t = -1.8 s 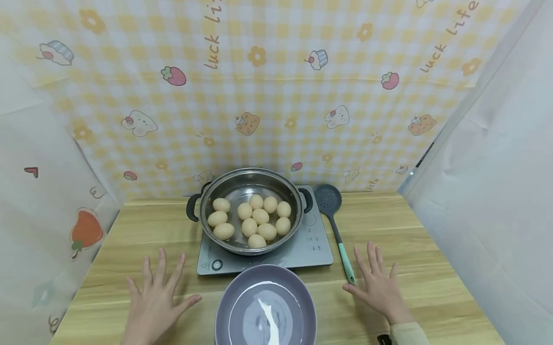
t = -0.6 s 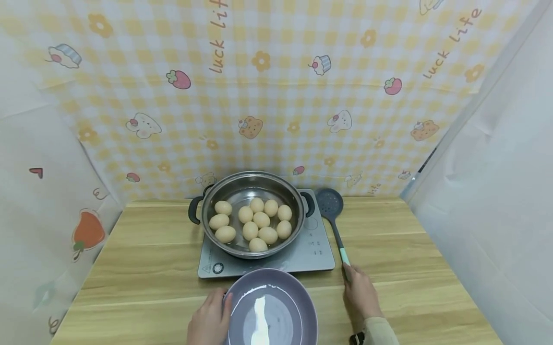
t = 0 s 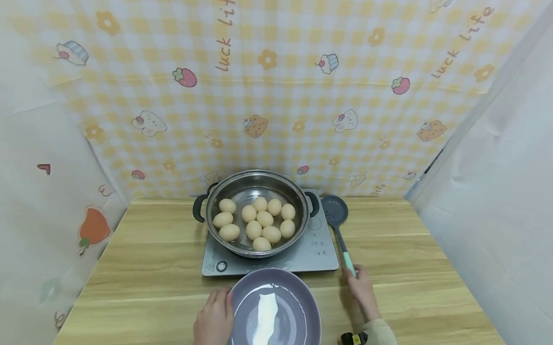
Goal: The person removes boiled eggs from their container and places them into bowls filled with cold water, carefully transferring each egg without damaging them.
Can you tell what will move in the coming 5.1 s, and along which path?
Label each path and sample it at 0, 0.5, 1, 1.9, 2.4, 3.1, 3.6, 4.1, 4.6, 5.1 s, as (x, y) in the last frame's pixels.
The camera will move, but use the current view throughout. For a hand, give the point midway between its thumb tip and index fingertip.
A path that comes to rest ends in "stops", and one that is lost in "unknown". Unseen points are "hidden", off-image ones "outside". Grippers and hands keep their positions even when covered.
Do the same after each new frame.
gray slotted spoon with mint handle: (340, 236) (362, 236) (357, 228) (307, 241) (296, 246) (292, 246) (293, 245) (291, 247) (289, 248) (307, 251)
light brown egg: (262, 245) (262, 245) (262, 245) (262, 245) (262, 245) (258, 243) (257, 243) (250, 240) (249, 237) (265, 240)
left hand: (227, 294) (227, 294) (229, 296) (228, 296) (228, 296) (229, 293) (244, 278) stops
right hand: (348, 272) (377, 275) (383, 279) (352, 281) (340, 280) (333, 275) (333, 271) (331, 270) (327, 271) (355, 283)

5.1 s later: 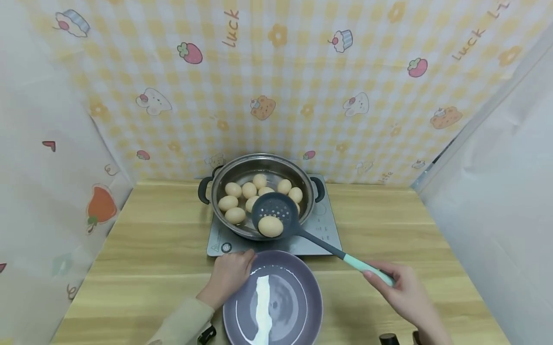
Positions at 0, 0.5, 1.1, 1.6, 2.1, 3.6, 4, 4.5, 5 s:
gray slotted spoon with mint handle: (313, 239) (336, 267) (331, 296) (329, 294) (328, 285) (301, 229) (295, 234) (292, 234) (285, 235)
light brown egg: (270, 226) (290, 252) (284, 293) (284, 293) (271, 311) stops
light brown egg: (275, 219) (275, 219) (275, 219) (275, 219) (275, 219) (275, 219) (261, 226) (253, 225) (244, 219)
right hand: (360, 272) (394, 306) (388, 323) (381, 319) (385, 317) (342, 262) (336, 267) (328, 267) (320, 270)

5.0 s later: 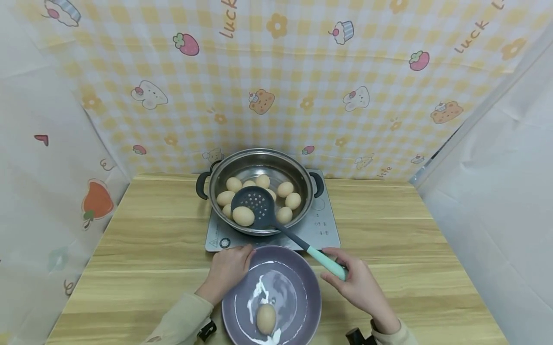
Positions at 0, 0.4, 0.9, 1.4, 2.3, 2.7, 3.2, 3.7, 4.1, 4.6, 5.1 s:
gray slotted spoon with mint handle: (284, 231) (287, 232) (314, 236) (339, 263) (326, 285) (326, 283) (316, 245) (295, 212) (295, 220) (291, 229) (289, 226)
light brown egg: (243, 216) (246, 209) (268, 214) (284, 247) (276, 286) (275, 313) stops
light brown egg: (284, 215) (284, 215) (284, 215) (284, 215) (284, 215) (284, 215) (284, 215) (284, 215) (284, 215) (261, 220) (255, 217)
right hand: (319, 266) (320, 264) (357, 270) (394, 297) (381, 311) (382, 310) (373, 282) (340, 255) (335, 254) (330, 260) (328, 257)

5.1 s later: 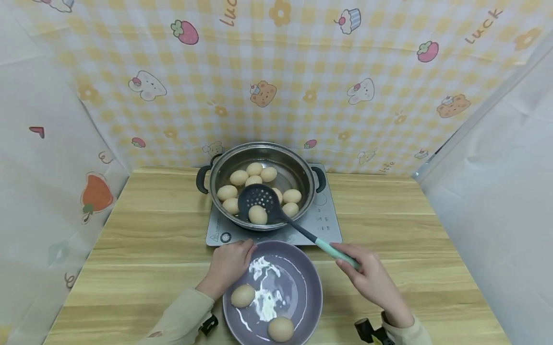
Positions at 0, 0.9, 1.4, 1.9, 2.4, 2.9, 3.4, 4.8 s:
gray slotted spoon with mint handle: (291, 223) (305, 226) (333, 251) (336, 282) (330, 278) (327, 276) (329, 221) (286, 224)
light brown egg: (257, 215) (282, 207) (290, 235) (285, 277) (282, 273) (264, 301) stops
light brown egg: (276, 196) (276, 196) (276, 196) (276, 196) (276, 196) (276, 196) (276, 196) (252, 218)
right hand: (331, 254) (343, 258) (388, 287) (396, 320) (379, 310) (381, 308) (369, 263) (326, 258)

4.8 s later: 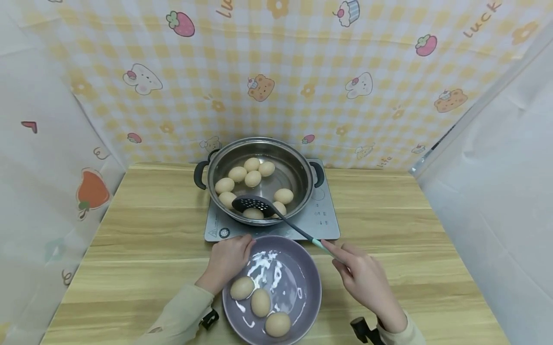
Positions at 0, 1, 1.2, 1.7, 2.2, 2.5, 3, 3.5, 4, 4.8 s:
gray slotted spoon with mint handle: (285, 219) (288, 218) (288, 219) (310, 217) (334, 239) (337, 258) (332, 279) (328, 281) (328, 266) (311, 209)
light brown egg: (252, 214) (247, 203) (248, 200) (267, 196) (284, 222) (284, 247) (280, 282) (283, 288) (287, 296) (287, 296)
right hand: (326, 253) (324, 249) (324, 249) (348, 249) (388, 278) (393, 292) (387, 304) (385, 306) (388, 293) (353, 241)

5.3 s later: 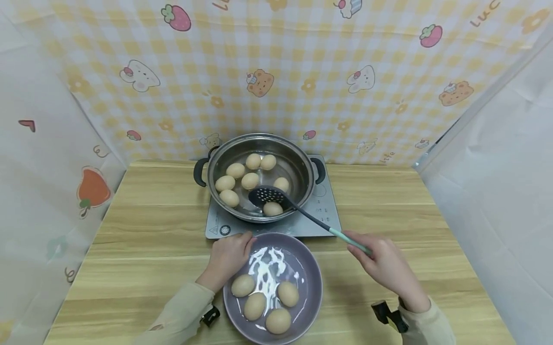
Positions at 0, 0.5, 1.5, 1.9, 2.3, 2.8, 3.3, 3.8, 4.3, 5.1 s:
gray slotted spoon with mint handle: (302, 212) (299, 215) (317, 224) (335, 246) (341, 270) (342, 272) (342, 269) (342, 255) (340, 193) (313, 192)
light brown egg: (272, 209) (263, 208) (281, 212) (296, 235) (300, 265) (302, 272) (271, 288) stops
right hand: (343, 241) (336, 243) (371, 268) (395, 291) (404, 311) (400, 303) (400, 299) (400, 286) (372, 230) (342, 221)

